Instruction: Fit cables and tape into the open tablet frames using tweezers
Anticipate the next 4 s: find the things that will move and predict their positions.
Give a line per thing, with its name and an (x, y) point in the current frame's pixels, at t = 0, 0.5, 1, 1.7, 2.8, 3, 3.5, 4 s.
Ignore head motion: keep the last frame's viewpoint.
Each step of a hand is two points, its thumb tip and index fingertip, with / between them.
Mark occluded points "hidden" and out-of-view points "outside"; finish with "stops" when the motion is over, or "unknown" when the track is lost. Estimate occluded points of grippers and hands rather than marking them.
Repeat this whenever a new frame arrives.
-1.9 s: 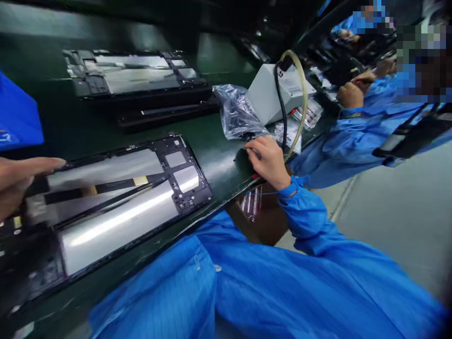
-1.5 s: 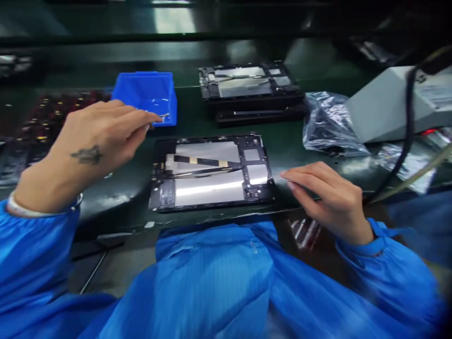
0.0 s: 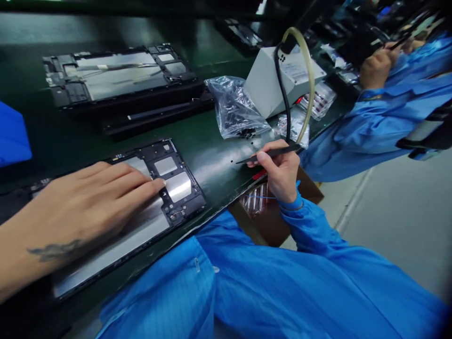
black tweezers: (267, 154) (277, 147) (261, 157) (290, 159) (394, 170) (415, 172) hidden (99, 142)
left hand: (133, 200)/(163, 187) (212, 168)/(230, 164) (206, 169)/(218, 163) (217, 156)/(221, 157) (386, 153)/(379, 153) (389, 162)/(369, 151) (59, 180)/(77, 150) (83, 191)/(104, 175)
right hand: (257, 153)/(259, 154) (269, 143)/(266, 137) (249, 157)/(245, 153) (279, 157)/(270, 156) (404, 174)/(394, 176) (428, 175)/(410, 177) unknown

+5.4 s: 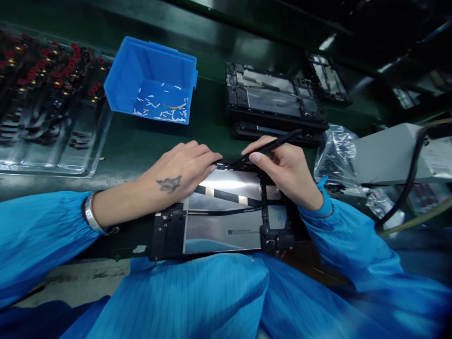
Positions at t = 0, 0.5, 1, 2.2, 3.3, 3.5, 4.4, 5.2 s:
black tweezers: (267, 148) hidden hidden (274, 145) (280, 147) (269, 152) (246, 136) (247, 130)
thin black flex cable: hidden hidden hidden hidden (77, 95) (78, 90) (221, 156) (217, 114)
left hand: (212, 167)/(218, 161) (166, 191)/(177, 183) (116, 256)/(112, 248) (92, 66)/(94, 63) (65, 90)/(65, 81) (43, 58)/(65, 63) (214, 142)/(211, 147) (189, 96)/(189, 100)

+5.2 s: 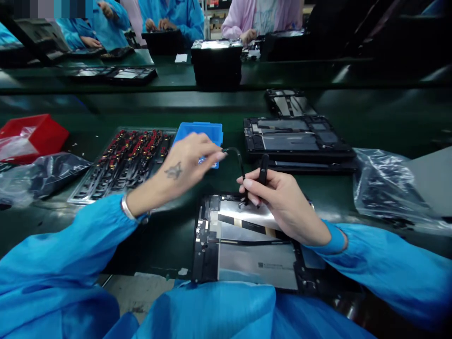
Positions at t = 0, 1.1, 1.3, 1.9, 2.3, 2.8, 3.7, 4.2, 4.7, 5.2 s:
black tweezers: (263, 172) (293, 163) (291, 169) (283, 171) (290, 164) (289, 174) (294, 205) (289, 204) (287, 203) (290, 203)
thin black flex cable: (240, 162) (255, 171) (258, 173) (236, 194) (241, 185) (260, 185) (269, 209) (269, 209) (269, 209) (273, 209)
left hand: (221, 153)/(221, 153) (256, 163)/(251, 167) (246, 160)/(243, 168) (202, 165)/(201, 166) (231, 176)/(223, 169) (262, 167)/(258, 171) (243, 207)/(251, 203) (243, 211)/(252, 205) (241, 213)/(252, 208) (244, 213)/(257, 206)
right hand: (242, 180)/(241, 184) (261, 169)/(260, 175) (259, 173)/(258, 180) (251, 179)/(253, 186) (259, 170)/(259, 176) (259, 178)/(256, 176) (287, 209)/(288, 215) (286, 208)/(286, 213) (285, 207)/(288, 213) (286, 206)/(292, 213)

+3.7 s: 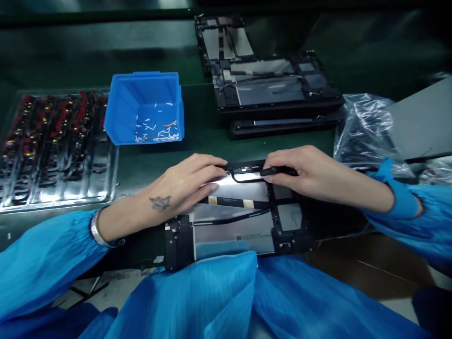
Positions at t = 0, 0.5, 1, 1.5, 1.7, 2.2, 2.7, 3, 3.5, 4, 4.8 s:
open black tablet frame: (234, 215) (234, 215) (234, 215) (234, 215) (234, 215) (234, 215) (234, 215) (233, 213) (235, 225) hidden (281, 191)
black tweezers: (272, 171) (267, 171) (265, 170) (268, 169) (265, 170) (263, 171) (270, 213) (282, 284) (286, 254) outside (373, 194)
left hand: (215, 183)/(225, 176) (216, 187)/(227, 179) (215, 189)/(227, 181) (216, 191)/(232, 179) (216, 191)/(233, 179) (215, 190)/(233, 179) (232, 172)/(249, 165) (236, 165)/(237, 166) (247, 161)/(244, 155) unknown

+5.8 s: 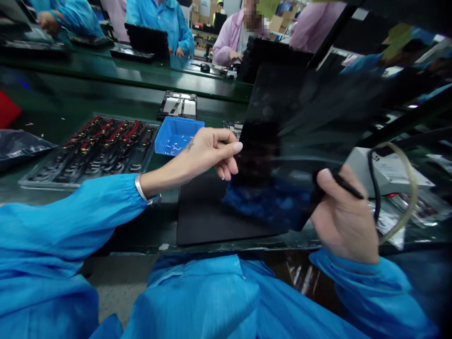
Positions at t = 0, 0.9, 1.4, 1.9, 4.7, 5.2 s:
open black tablet frame: (293, 149) (267, 169) (239, 184) (234, 204) (249, 115) (249, 115)
black tweezers: (347, 186) (315, 191) (291, 208) (269, 224) (376, 222) (366, 219)
left hand: (250, 146)/(236, 154) (242, 144)/(223, 162) (235, 161)/(229, 153) (180, 176)/(183, 172) unknown
right hand: (320, 168)/(328, 156) (294, 178)/(291, 165) (275, 211)/(283, 189) (253, 232)/(238, 225) (359, 213)/(353, 211) (353, 212)/(346, 210)

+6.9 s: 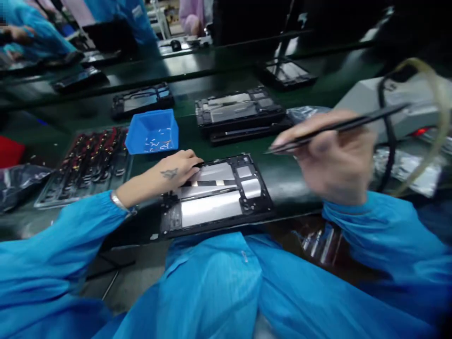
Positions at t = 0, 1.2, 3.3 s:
black tweezers: (335, 127) (224, 146) (238, 139)
left hand: (198, 167)/(203, 161) (205, 168)/(211, 168) (129, 148)/(128, 146)
right hand: (314, 136)/(298, 136) (214, 153)/(215, 155) (223, 146)/(228, 149)

